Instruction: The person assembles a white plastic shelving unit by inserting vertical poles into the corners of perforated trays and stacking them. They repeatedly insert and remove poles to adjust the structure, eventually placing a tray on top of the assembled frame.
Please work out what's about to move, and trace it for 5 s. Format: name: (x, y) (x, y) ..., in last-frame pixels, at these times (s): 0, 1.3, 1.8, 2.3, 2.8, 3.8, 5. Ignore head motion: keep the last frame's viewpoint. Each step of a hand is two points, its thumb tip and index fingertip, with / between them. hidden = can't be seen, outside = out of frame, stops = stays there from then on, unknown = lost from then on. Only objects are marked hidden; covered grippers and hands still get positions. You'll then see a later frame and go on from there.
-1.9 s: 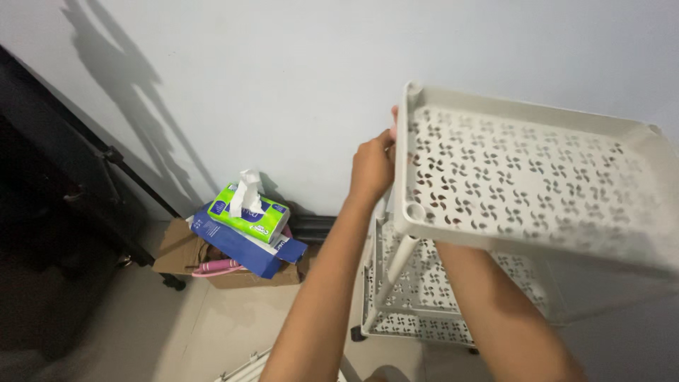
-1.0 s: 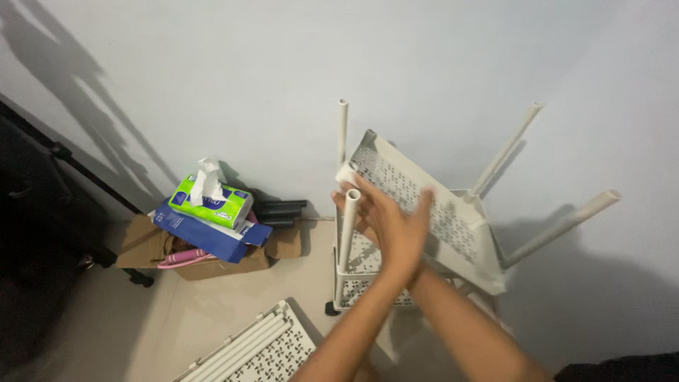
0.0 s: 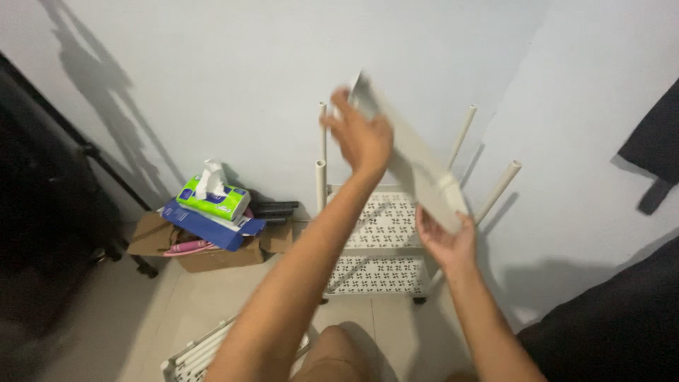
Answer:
white perforated tray: (408, 154) outside outside outside outside stops
white plastic pole: (320, 191) (320, 191) (320, 191) (320, 191) (320, 191) (325, 208) (219, 334)
left hand: (374, 125)/(340, 91) outside outside outside (303, 288)/(282, 262) (329, 264)/(320, 251) (154, 376)/(146, 363)
right hand: (460, 209)/(436, 205) (295, 358)/(293, 348) (312, 362)/(307, 356) (311, 361)/(310, 347) (333, 285)/(331, 265) (307, 225)/(309, 235) (260, 295)/(262, 285)

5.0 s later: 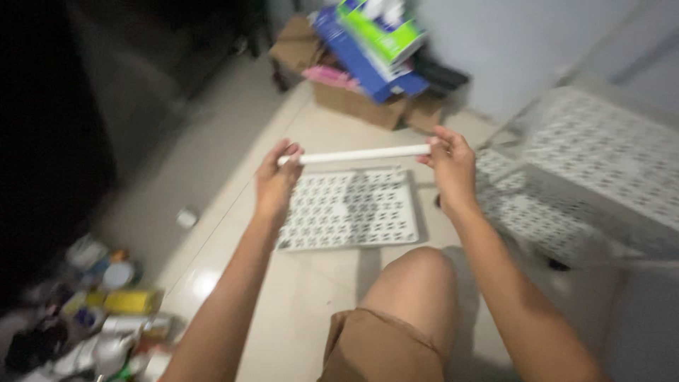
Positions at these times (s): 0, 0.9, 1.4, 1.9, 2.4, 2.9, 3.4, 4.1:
white plastic pole: (359, 155) (347, 193) (351, 202) (346, 164) stops
left hand: (298, 159)/(289, 142) (304, 200)/(284, 179) (306, 208)/(287, 188) (519, 89)/(493, 53) (600, 132)/(602, 80) (615, 143)/(596, 113) (623, 146)/(608, 100) (597, 52)/(555, 19)
right hand: (436, 140)/(436, 130) (406, 179)/(400, 183) (398, 184)/(396, 183) (627, 48)/(647, 13) outside outside outside outside

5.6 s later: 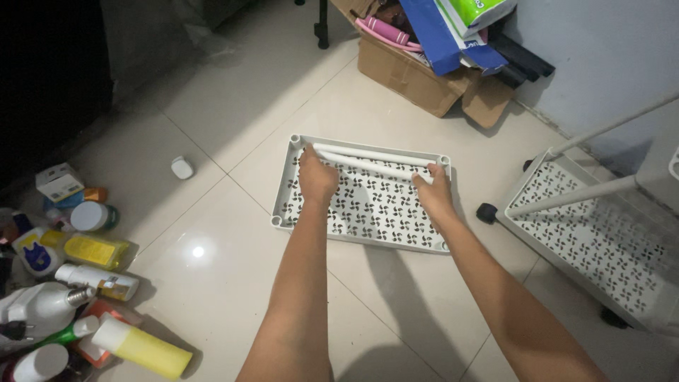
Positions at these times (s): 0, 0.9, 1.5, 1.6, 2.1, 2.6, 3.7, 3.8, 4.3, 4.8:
white plastic pole: (369, 167) (444, 176) stops
white plastic pole: hidden hidden hidden hidden hidden hidden outside outside hidden (411, 153)
left hand: (327, 168)/(307, 144) outside outside outside outside outside outside outside outside (325, 110)/(320, 120)
right hand: (416, 174)/(430, 164) outside outside outside outside outside outside outside unknown

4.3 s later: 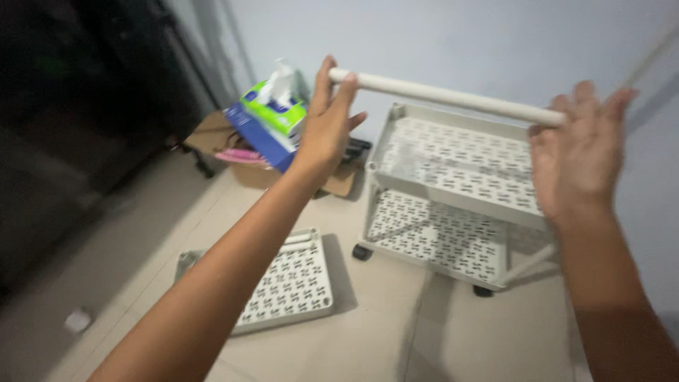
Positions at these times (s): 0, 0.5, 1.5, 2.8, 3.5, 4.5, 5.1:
white plastic pole: (446, 98) (260, 233) (261, 264) (257, 246) stops
white plastic pole: (649, 55) hidden hidden (649, 42) (651, 59) (644, 72) (637, 77)
left hand: (346, 81)/(327, 63) (196, 227)/(201, 236) (233, 285)/(212, 274) (569, 187)/(535, 144) (557, 217)/(528, 181) stops
right hand: (629, 100)/(578, 95) (318, 207)/(320, 216) (308, 241)/(311, 250) (596, 86)/(630, 78) (618, 81)/(604, 94) (636, 87)/(603, 109) (624, 93)/(622, 100)

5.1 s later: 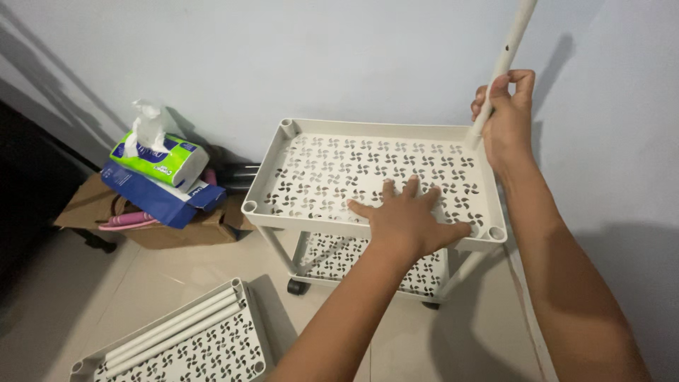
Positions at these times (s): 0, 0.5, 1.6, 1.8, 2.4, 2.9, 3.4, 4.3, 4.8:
white plastic pole: (504, 62) (481, 41) (406, 99) (375, 96) (203, 295) (244, 333) (213, 328) stops
white perforated tray: (373, 180) (373, 180) (373, 180) (373, 180) (373, 180) (373, 180) (373, 180) (418, 159) (417, 155)
left hand: (469, 235)/(436, 193) (465, 234)/(435, 194) (307, 99)/(309, 106) (243, 101)/(263, 108) (84, 344)/(76, 346) (161, 360)/(136, 376) (284, 234)/(254, 204) (288, 208)/(284, 202) (288, 205)/(284, 197)
right hand: (501, 76)/(502, 83) (508, 34)/(477, 63) (524, 78)/(528, 75) (501, 78)/(502, 75) (222, 273)/(229, 266) (245, 295)/(247, 295) (383, 218)/(359, 229) (376, 151)/(348, 142) (387, 143)/(364, 134)

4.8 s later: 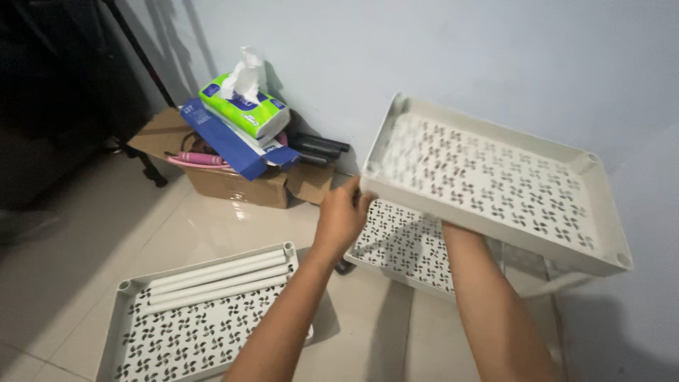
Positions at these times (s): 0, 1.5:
white perforated tray: (493, 183) (475, 181)
left hand: (371, 194)/(368, 184) (548, 281)/(554, 253)
right hand: (469, 162)/(447, 147) (558, 265)/(546, 280)

